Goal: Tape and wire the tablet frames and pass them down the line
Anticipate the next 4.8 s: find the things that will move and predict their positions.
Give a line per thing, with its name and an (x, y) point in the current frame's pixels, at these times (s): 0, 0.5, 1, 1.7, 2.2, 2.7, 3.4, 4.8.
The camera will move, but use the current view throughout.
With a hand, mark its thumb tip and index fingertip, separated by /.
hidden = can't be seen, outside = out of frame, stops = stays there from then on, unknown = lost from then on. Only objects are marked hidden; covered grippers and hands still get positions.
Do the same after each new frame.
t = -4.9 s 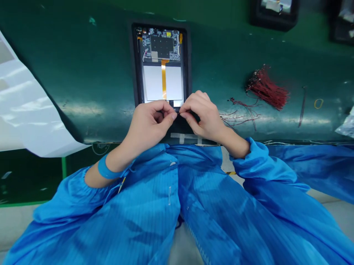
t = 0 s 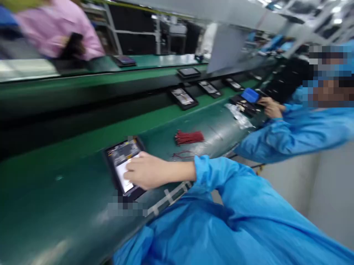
open tablet in black tray: (127, 166) (127, 166) (127, 166) (127, 166) (127, 166) (127, 166) (127, 166) (133, 161)
white tape backing sheet: hidden hidden outside outside (26, 250) (11, 217) stops
gray tape strip: hidden hidden hidden outside (120, 176) (145, 182) stops

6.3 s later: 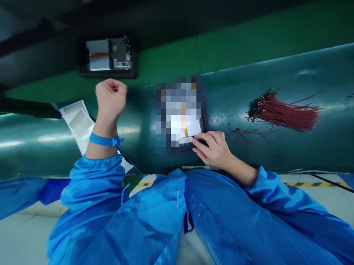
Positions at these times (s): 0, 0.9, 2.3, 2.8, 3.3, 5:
open tablet in black tray: (183, 115) (181, 119) outside outside stops
open tablet in black tray: (108, 56) (108, 56) (108, 56) (108, 56) (142, 54) (173, 121)
left hand: (125, 88)/(125, 90) (119, 115)/(124, 111) unknown
right hand: (195, 147)/(194, 142) (188, 150)/(190, 152) (253, 45)/(239, 38) (187, 59)/(182, 62) (168, 52)/(170, 45) (158, 156)/(152, 159)

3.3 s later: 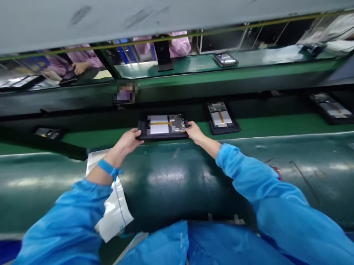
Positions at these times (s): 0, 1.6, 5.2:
open tablet in black tray: (165, 126) (182, 174) (182, 174)
white tape backing sheet: (112, 202) hidden (199, 222)
right hand: (183, 129)/(184, 125) (170, 202)/(163, 205) (200, 188)/(196, 186)

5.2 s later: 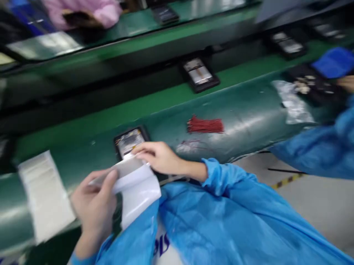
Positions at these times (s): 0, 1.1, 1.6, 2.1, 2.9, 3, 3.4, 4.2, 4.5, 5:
open tablet in black tray: (132, 144) (132, 144) (132, 144) (132, 144) (132, 144) (132, 144) (132, 144) (132, 144) (134, 153) (134, 153)
white tape backing sheet: (136, 188) (121, 200) (82, 195) (61, 203) stops
gray tape strip: hidden (109, 181) (108, 168) (127, 168) (134, 179) (135, 178) (136, 178) (141, 175) stops
gray tape strip: hidden hidden hidden hidden (92, 190) (108, 188) (130, 178) (131, 180) (132, 183) (136, 180)
left hand: (116, 174)/(110, 177) (99, 182)/(104, 184) (48, 186)/(45, 187) (51, 173)/(53, 172) (116, 194)/(101, 188) (126, 192)/(121, 183) (138, 189)/(139, 176) (144, 190)/(137, 176) (142, 192)/(138, 178) (137, 189)/(137, 180)
right hand: (131, 159)/(126, 158) (113, 172)/(115, 175) (118, 158)/(120, 162) (131, 161)/(136, 161) (139, 174)/(142, 175) (140, 174)/(143, 175) (141, 174)/(142, 175) (148, 172)/(146, 172) (154, 174)/(147, 173) (154, 171)/(148, 175)

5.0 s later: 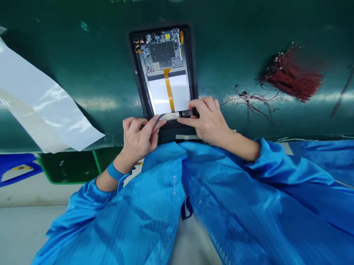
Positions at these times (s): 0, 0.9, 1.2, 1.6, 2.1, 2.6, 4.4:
gray tape strip: (159, 119) outside outside outside outside outside hidden
left hand: (159, 130)/(160, 120) (128, 51)/outside (139, 43)/outside (130, 51)/outside (135, 56)/outside (131, 46)/outside unknown
right hand: (189, 118)/(178, 119) (194, 115)/(186, 115) (193, 115)/(187, 116) (193, 115)/(185, 115) (193, 115)/(185, 115) (193, 116)/(184, 116) (229, 90)/(219, 90)

